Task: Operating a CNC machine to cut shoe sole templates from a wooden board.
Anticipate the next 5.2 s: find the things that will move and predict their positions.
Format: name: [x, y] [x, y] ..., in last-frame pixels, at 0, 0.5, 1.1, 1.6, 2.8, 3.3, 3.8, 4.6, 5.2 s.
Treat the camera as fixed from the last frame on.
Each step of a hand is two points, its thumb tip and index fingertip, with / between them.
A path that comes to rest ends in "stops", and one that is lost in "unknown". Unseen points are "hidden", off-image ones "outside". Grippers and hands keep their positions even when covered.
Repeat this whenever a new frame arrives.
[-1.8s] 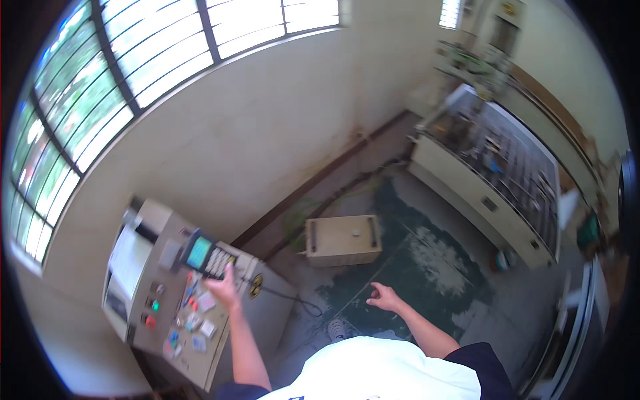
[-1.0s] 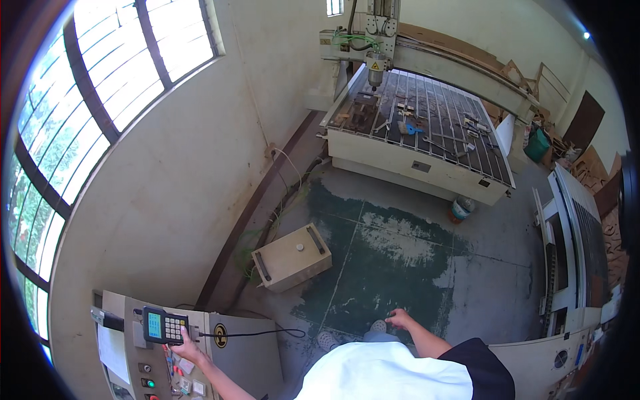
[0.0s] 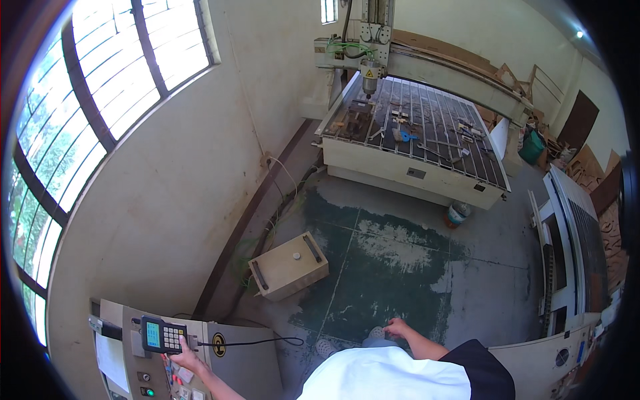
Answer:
left hand: [179, 337]/[168, 341] [178, 337]/[169, 341] [178, 338]/[167, 341] [178, 338]/[167, 342] [177, 337]/[169, 342] [174, 342]/[162, 353] [307, 323]/[298, 306] [423, 336]/[420, 334] [492, 384]/[490, 384]
right hand: [383, 330]/[389, 323] [385, 331]/[390, 324] [385, 331]/[391, 325] [385, 331]/[390, 325] [384, 331]/[391, 324] [387, 330]/[393, 323] [403, 339]/[408, 333] outside outside

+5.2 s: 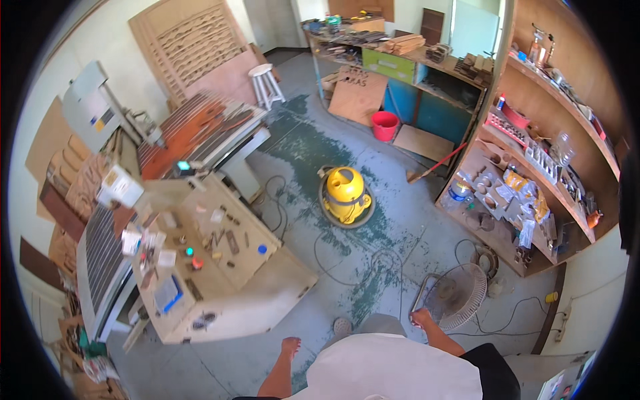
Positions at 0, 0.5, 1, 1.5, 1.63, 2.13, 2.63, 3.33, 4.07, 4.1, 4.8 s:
small metal router bit: hidden hidden hidden hidden hidden hidden hidden [519, 99] [507, 208] [506, 213] [466, 307]
left hand: [299, 339]/[301, 340] [321, 269]/[321, 273] [354, 208]/[351, 213] [370, 180]/[369, 183] [367, 179]/[366, 182] [345, 230]/[344, 235] [334, 198]/[336, 205] [419, 122]/[417, 128] [438, 186]/[435, 190] [435, 190]/[432, 194] [358, 278]/[354, 278]
right hand: [410, 315]/[412, 318] [425, 279]/[426, 284] [442, 216]/[442, 223] [442, 255]/[440, 262] [443, 247]/[441, 253] [440, 207]/[440, 210] [419, 203]/[420, 202] [515, 102]/[519, 99] [474, 221]/[475, 220] [473, 225]/[474, 225] [468, 308]/[467, 309]

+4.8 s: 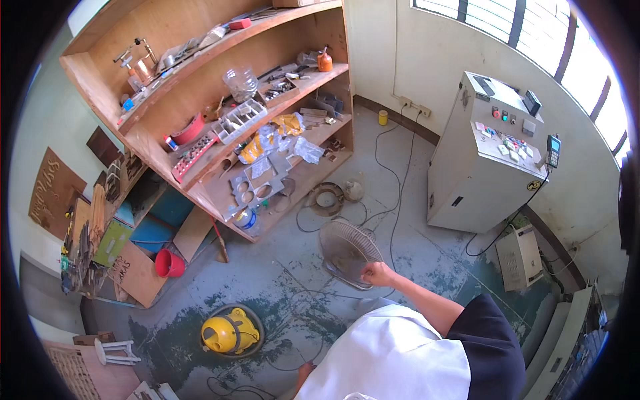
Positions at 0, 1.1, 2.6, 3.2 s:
small metal router bit: [361, 277] [370, 66] hidden [256, 46]
roll of tan tape: hidden hidden [225, 15] [264, 64]
left hand: [312, 360]/[312, 361] [357, 278]/[355, 281] [364, 206]/[366, 220] [305, 132]/[293, 140]
right hand: [362, 277]/[364, 273] [380, 71]/[376, 66] [230, 7]/[230, 7] [268, 58]/[262, 54]

